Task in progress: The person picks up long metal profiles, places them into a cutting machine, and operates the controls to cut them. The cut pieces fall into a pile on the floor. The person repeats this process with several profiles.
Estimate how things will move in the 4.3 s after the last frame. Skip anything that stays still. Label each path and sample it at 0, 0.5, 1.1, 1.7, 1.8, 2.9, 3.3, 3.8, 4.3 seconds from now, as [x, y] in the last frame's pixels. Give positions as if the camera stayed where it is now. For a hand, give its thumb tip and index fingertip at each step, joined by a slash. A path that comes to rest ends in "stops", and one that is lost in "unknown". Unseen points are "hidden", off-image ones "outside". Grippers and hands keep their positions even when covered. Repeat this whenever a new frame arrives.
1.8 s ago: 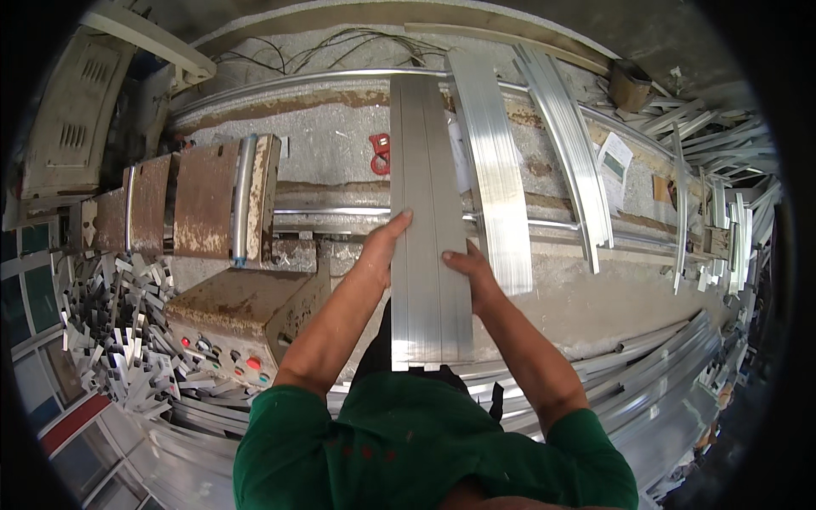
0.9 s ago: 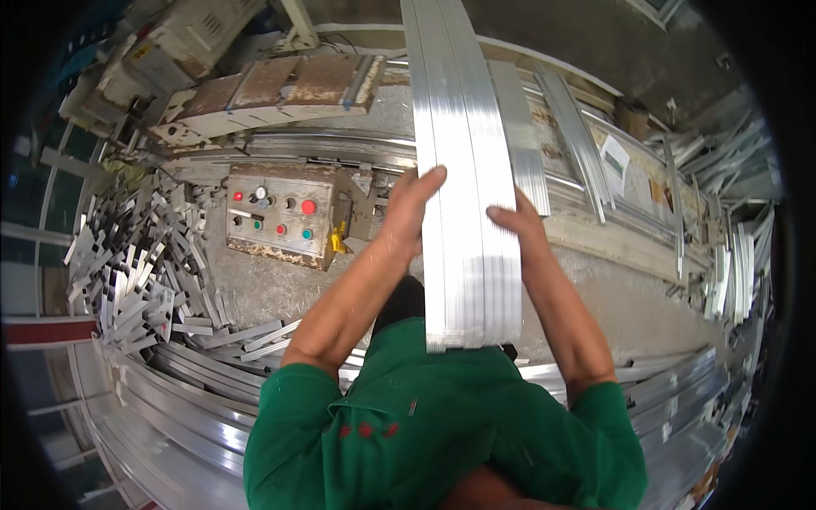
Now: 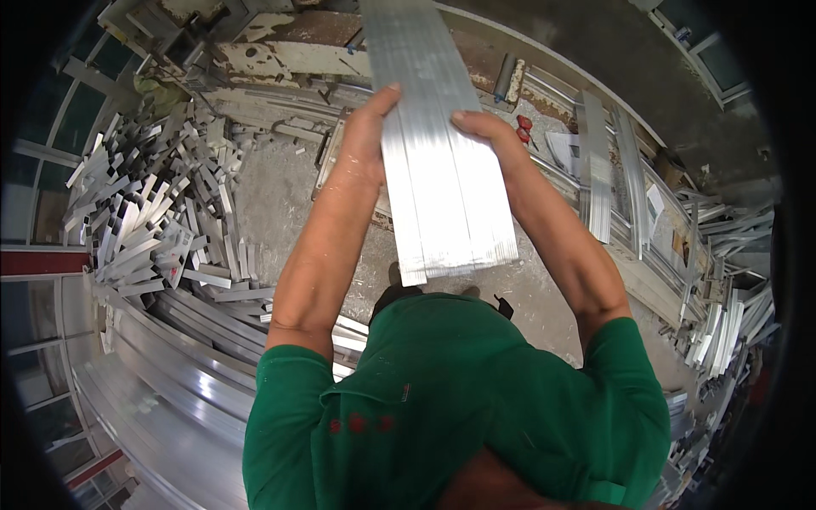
bundle of aluminium profiles: [425, 96] [311, 147] [166, 181] [159, 91] [158, 86] [184, 24] [185, 21] [193, 21] [193, 19]
left hand: [396, 87]/[417, 96] [280, 151]/[302, 142] [174, 217]/[191, 204] [157, 112]/[178, 104] [157, 106]/[177, 99] [189, 30]/[207, 21] [197, 29]/[211, 17] [206, 27]/[219, 15] [203, 24]/[215, 12]
right hand: [457, 116]/[437, 118] [338, 145]/[327, 149] [216, 195]/[222, 161] [173, 93]/[184, 84] [173, 87]/[184, 80] [190, 23]/[197, 5] [195, 22]/[196, 4] [200, 19]/[201, 2] [201, 15]/outside

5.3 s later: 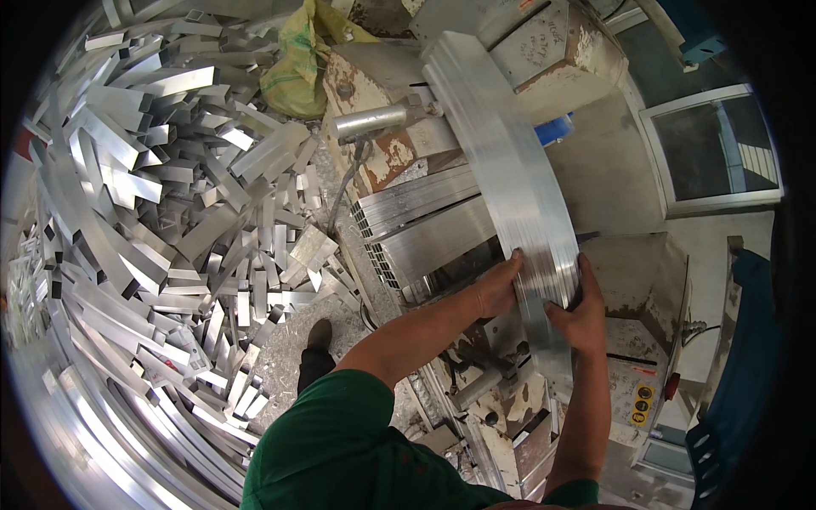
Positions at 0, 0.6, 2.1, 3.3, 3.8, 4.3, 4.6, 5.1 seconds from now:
bundle of aluminium profiles: [516, 185] [505, 205] [498, 218] [498, 200] [492, 201] [506, 244] [502, 241] [498, 234]
left hand: [520, 247]/[544, 256] [481, 222]/[475, 228] [479, 205]/[466, 183] [437, 36]/[422, 58] [447, 40]/[441, 56] [423, 18]/[427, 33] stops
right hand: [557, 305]/[583, 257] [580, 355]/[592, 344] [551, 383]/[547, 368] [572, 384]/[560, 364] [572, 383]/[558, 366] [572, 395]/[562, 369] [572, 390]/[564, 365] [573, 380]/[561, 360]

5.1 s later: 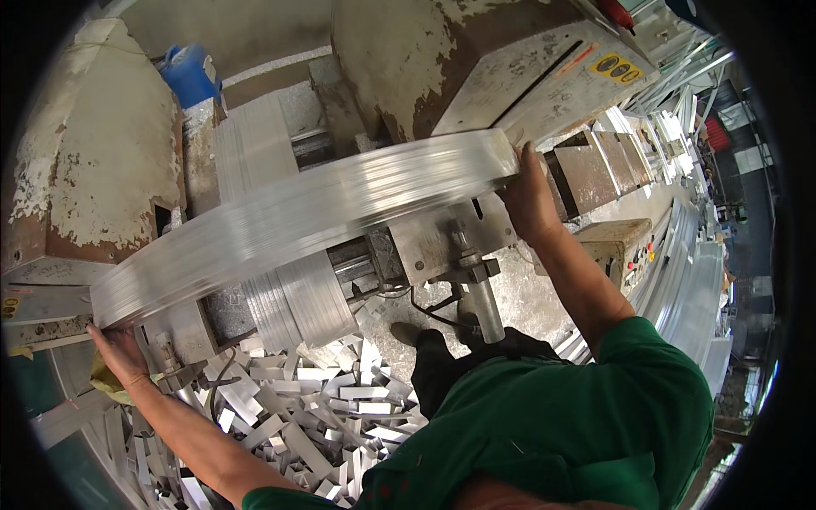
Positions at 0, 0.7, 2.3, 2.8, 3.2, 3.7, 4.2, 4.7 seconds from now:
bundle of aluminium profiles: [300, 214] [277, 207] [285, 206] [298, 201] [292, 205] [295, 196] [256, 205] [253, 218]
small metal spacer plate: hidden hidden hidden outside [651, 155] [454, 215] [425, 233] [384, 259]
left hand: [88, 327]/[98, 305] [94, 322]/[109, 303] [96, 347]/[86, 350] [331, 254]/[291, 192] [318, 244]/[288, 195] [320, 238]/[294, 191] [326, 234]/[298, 197] unknown
right hand: [529, 144]/[493, 141] [541, 166]/[506, 158] [540, 145]/[522, 136] [593, 43]/[600, 12] [689, 158]/[696, 140] [480, 198]/[472, 190] [386, 248]/[344, 211] [302, 256]/[247, 203]

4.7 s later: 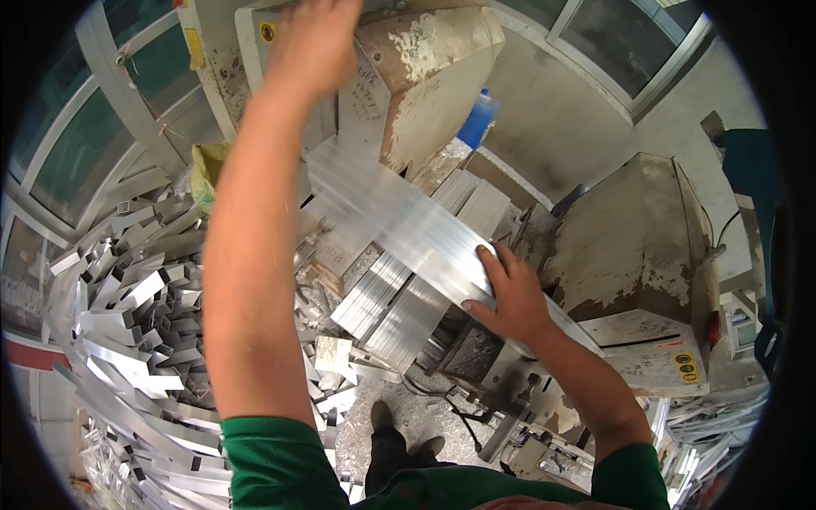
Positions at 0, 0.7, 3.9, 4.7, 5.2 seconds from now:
bundle of aluminium profiles: [440, 249] [444, 247] hidden [457, 232] [457, 232]
left hand: [349, 28]/outside [265, 192]/[285, 174] unknown
right hand: [472, 303]/[486, 248] [478, 298]/[489, 248] outside outside outside/[573, 508]

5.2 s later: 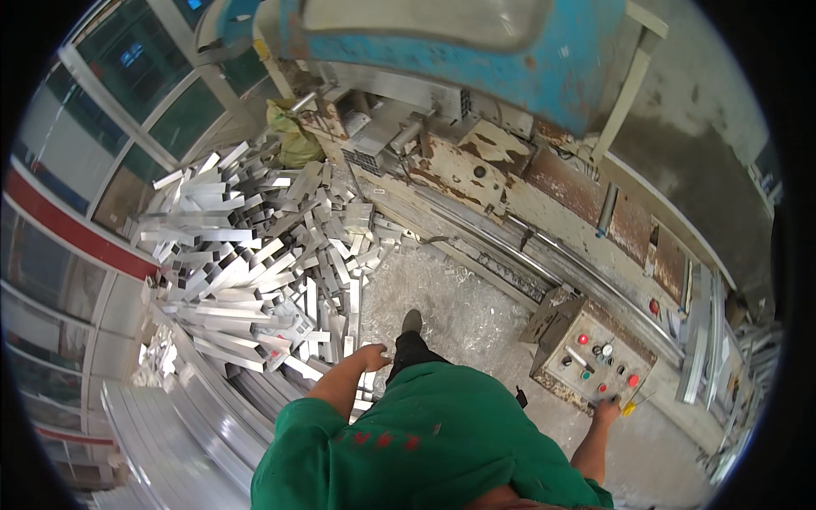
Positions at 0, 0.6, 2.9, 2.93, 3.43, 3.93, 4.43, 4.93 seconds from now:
left hand: [390, 362]/[384, 349] [406, 355]/[400, 344] [401, 359]/[396, 349] [401, 359]/[396, 349] [402, 360]/[396, 350] [400, 356]/[394, 347] [396, 355]/[390, 344] [384, 346]/[376, 339]
right hand: [604, 401]/[618, 393] [611, 398]/[620, 392] [607, 401]/[620, 393] [607, 401]/[620, 393] [605, 401]/[620, 393] [603, 400]/[616, 397] [562, 368]/[556, 375] [569, 361]/[560, 369]

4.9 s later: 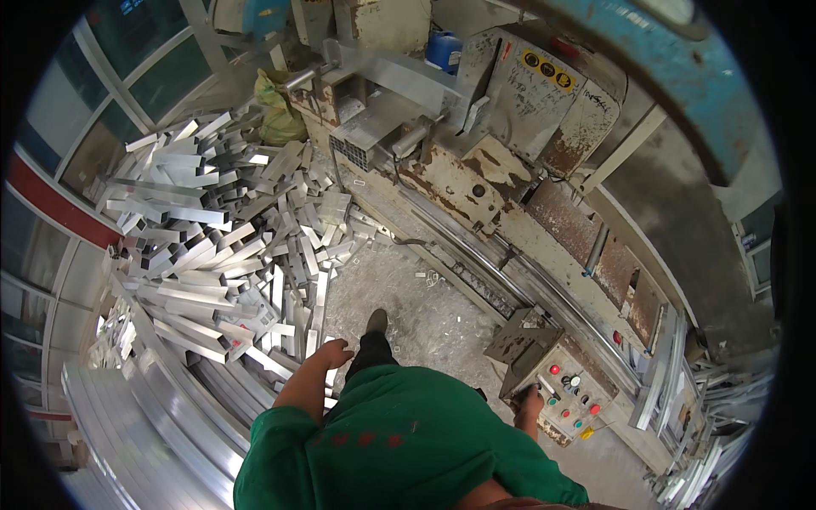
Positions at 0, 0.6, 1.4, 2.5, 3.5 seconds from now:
left hand: [354, 353]/[346, 343] [334, 319]/[329, 313] [320, 317]/[314, 317] [297, 274]/[294, 281] [324, 225]/[323, 226]
right hand: [535, 383]/[526, 389] [485, 322]/[482, 330] [480, 108]/[499, 123] [321, 63]/[318, 75] [503, 198]/[501, 204]

